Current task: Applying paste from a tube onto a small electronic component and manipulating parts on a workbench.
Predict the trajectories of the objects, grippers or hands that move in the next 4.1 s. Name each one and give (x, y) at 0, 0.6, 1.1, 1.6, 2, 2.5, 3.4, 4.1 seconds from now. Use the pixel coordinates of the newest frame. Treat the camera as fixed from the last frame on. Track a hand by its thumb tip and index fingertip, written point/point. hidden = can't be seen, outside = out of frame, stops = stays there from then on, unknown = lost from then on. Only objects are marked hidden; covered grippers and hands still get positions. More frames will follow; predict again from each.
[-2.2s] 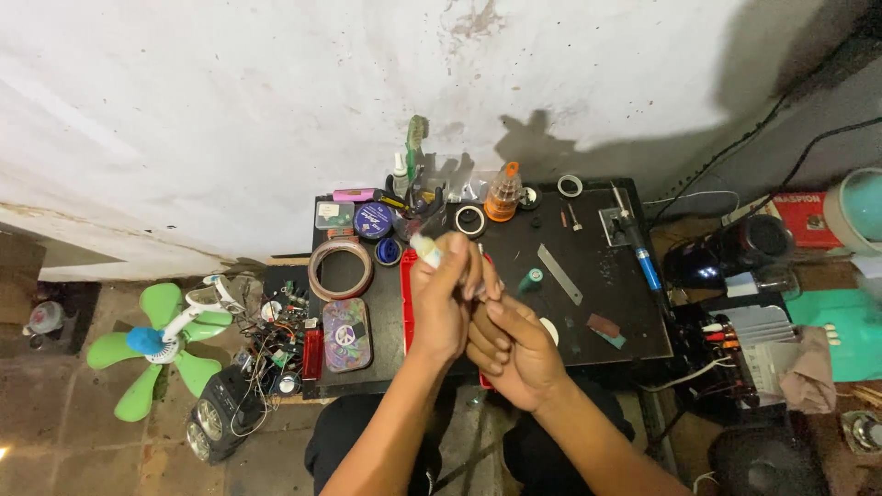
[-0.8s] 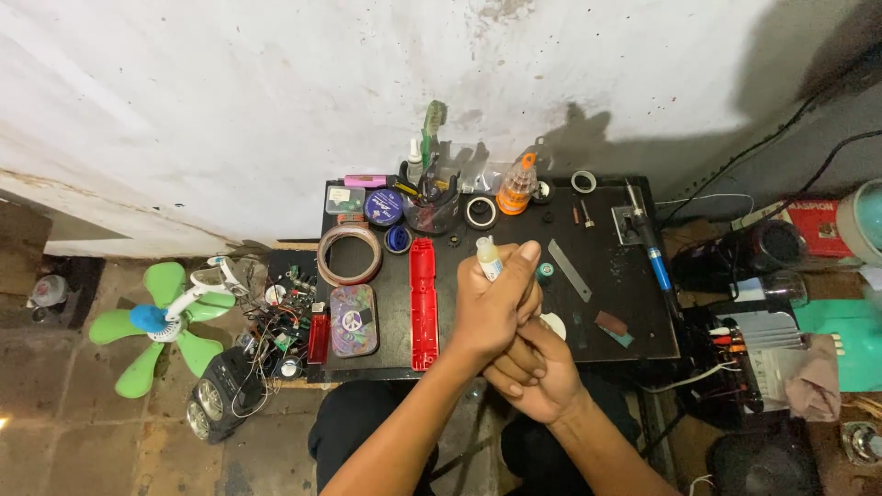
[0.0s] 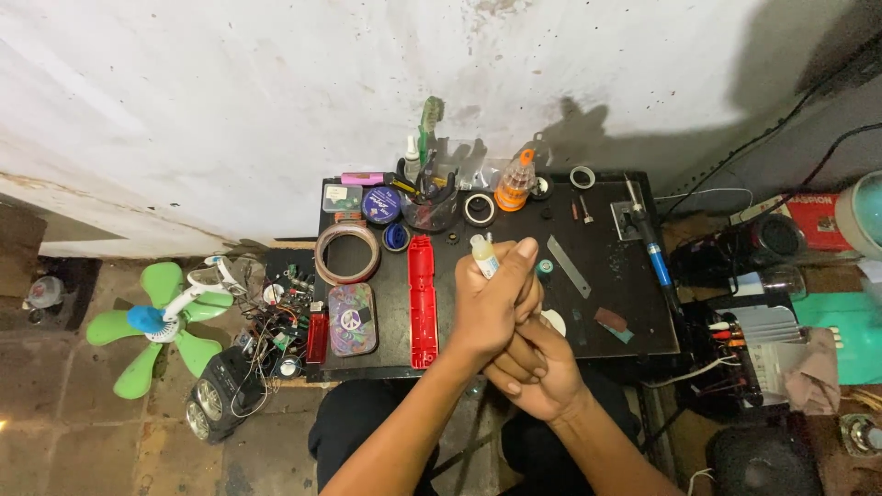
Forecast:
white paste tube: (487, 259) (487, 261) (488, 261) (416, 241) (463, 226) (496, 232) (546, 253) (552, 240)
left hand: (531, 242)/(510, 301) (532, 243)/(511, 300) (532, 244)/(512, 300) (458, 212)/(453, 274) (495, 225)/(485, 235) (496, 217)/(515, 224) (570, 270)/(562, 266) (552, 251)/(572, 216)
right hand: (516, 314)/(535, 356) (518, 314)/(530, 351) (519, 316)/(525, 342) (506, 308)/(478, 299) (565, 287)/(569, 282) (599, 273)/(578, 253) (589, 244)/(559, 245) (541, 284)/(531, 257)

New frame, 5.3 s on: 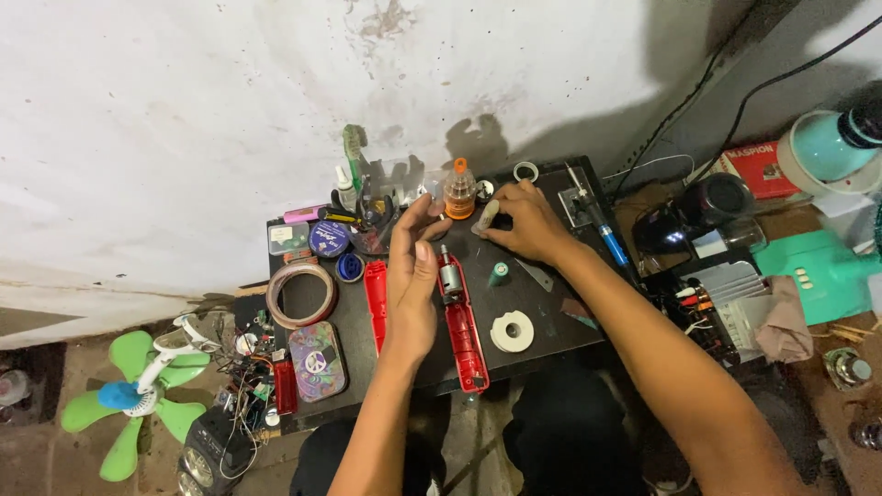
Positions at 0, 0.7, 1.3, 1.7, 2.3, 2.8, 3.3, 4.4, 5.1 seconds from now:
white paste tube: (487, 218) (486, 217) (486, 212) (490, 198) (486, 198) (482, 212) stops
small red tube cap: hidden hidden hidden (464, 227) (461, 226) (462, 247) (458, 243) hidden hidden
left hand: (420, 246)/(425, 199) (466, 258)/(465, 247) (449, 254)/(450, 241) (472, 239)/(459, 218) (466, 236)/(450, 214) (467, 243)/(454, 231) (458, 246)/(443, 224) (383, 224)/(377, 207) (445, 236)/(443, 225)
right hand: (484, 234)/(489, 219) (491, 237)/(497, 218) (483, 219)/(487, 206) (486, 194)/(494, 196) (489, 189)/(491, 193) (482, 206)/(484, 207) (480, 203)/(481, 200) (479, 223)/(483, 205) (498, 262)/(503, 254)

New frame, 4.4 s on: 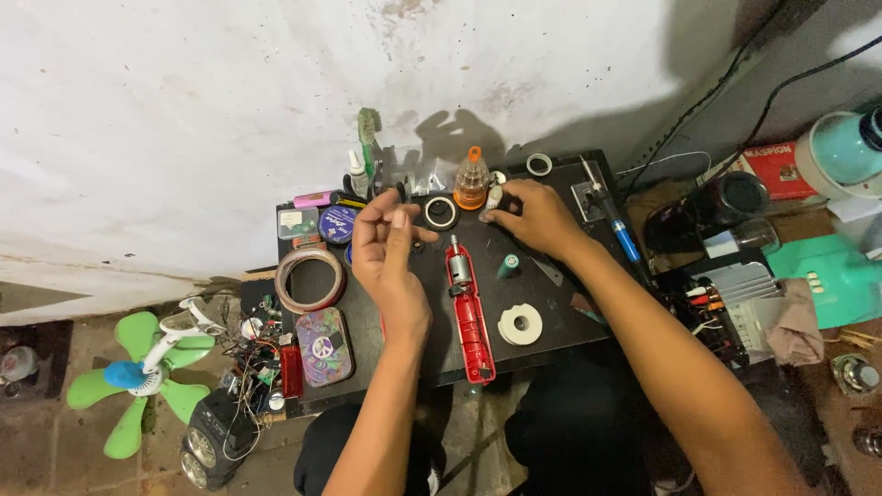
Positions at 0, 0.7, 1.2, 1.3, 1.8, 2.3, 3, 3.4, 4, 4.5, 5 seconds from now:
white spool of solder wire: (520, 324) (520, 324) (520, 324) (520, 324) (520, 324) (520, 324) (545, 327) (541, 326) (538, 334) (537, 331) (519, 333)
thin solder wire strand: hidden hidden hidden hidden (517, 260) (519, 255) (569, 261) (606, 253) (597, 215) (527, 177) (514, 180)
left hand: (399, 214)/(393, 196) (460, 228)/(458, 217) (488, 253)/(487, 235) (488, 253)/(489, 240) (499, 256)/(501, 239) (501, 257)/(497, 239) (526, 366)/(559, 315) (545, 346)/(530, 309) (526, 354)/(529, 319) (545, 345)/(519, 318) (505, 302)/(482, 289)
right hand: (492, 217)/(496, 199) (511, 256)/(517, 248) (503, 266)/(504, 262) (503, 267)/(505, 264) (524, 268)/(521, 268) (534, 249)/(532, 248) (584, 263)/(579, 257) (622, 256)/(618, 249) (613, 216)/(611, 210) (544, 176)/(544, 169) (524, 179)/(527, 174)

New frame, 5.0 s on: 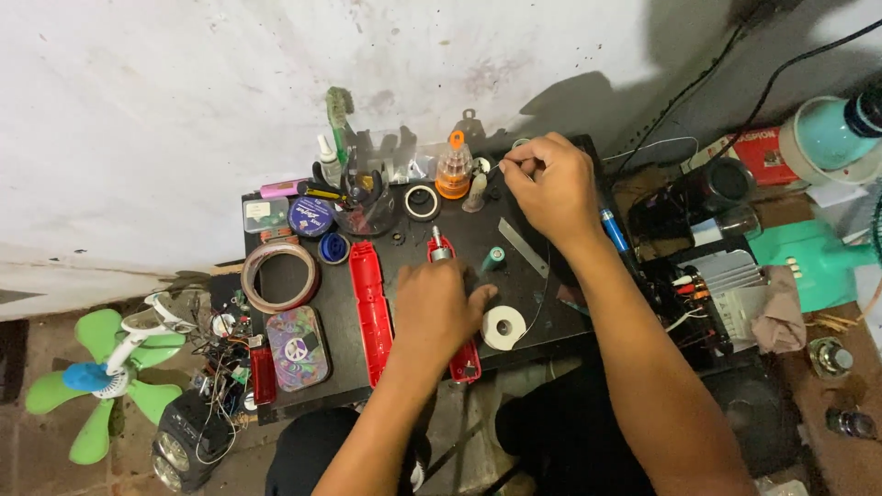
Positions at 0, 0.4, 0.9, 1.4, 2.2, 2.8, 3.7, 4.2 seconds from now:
thin solder wire strand: (496, 167) (495, 169) (494, 169) (494, 168) (494, 169) (514, 236) (508, 242) (508, 240)
left hand: (488, 296)/(463, 283) (486, 296)/(464, 282) (484, 293)/(462, 281) (482, 294)/(460, 282) (484, 295)/(460, 283) (489, 276)/(477, 246) (496, 274)/(485, 243) (497, 271)/(486, 244)
right hand: (507, 166)/(510, 160) (504, 168)/(507, 165) (503, 169)/(507, 164) (502, 169)/(507, 165) (503, 168)/(508, 163) (524, 233)/(522, 226) (518, 237)/(514, 232) (518, 237)/(514, 230)

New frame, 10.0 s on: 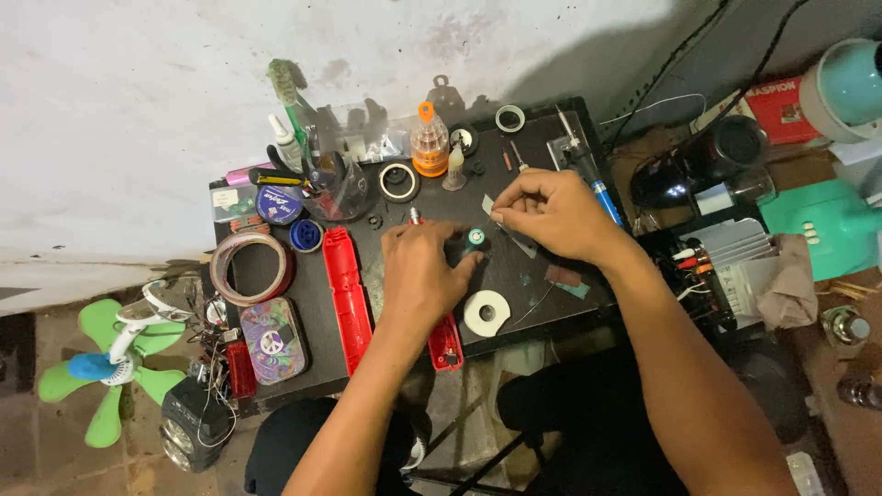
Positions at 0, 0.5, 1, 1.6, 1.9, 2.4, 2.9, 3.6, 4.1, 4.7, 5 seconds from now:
thin solder wire strand: (488, 220) (489, 221) (488, 224) (489, 222) (487, 222) (493, 214) (502, 161) (503, 163) (505, 167) (486, 211) (466, 240)
left hand: (472, 258)/(461, 230) (472, 259)/(461, 232) (471, 257)/(462, 230) (471, 259)/(462, 231) (471, 259)/(462, 230) (473, 261)/(461, 230) (439, 253)/(429, 227) (443, 269)/(399, 246) (399, 234)/(384, 235) (461, 238)/(470, 242) (464, 247)/(473, 245)
right hand: (500, 215)/(495, 208) (499, 216)/(495, 208) (499, 218)/(494, 211) (499, 217)/(495, 209) (499, 216)/(495, 211) (502, 213)/(501, 203) (519, 158)/(518, 153) (519, 158)/(522, 153) (523, 161)/(525, 155) (497, 205)/(505, 209) (472, 254)/(470, 261)

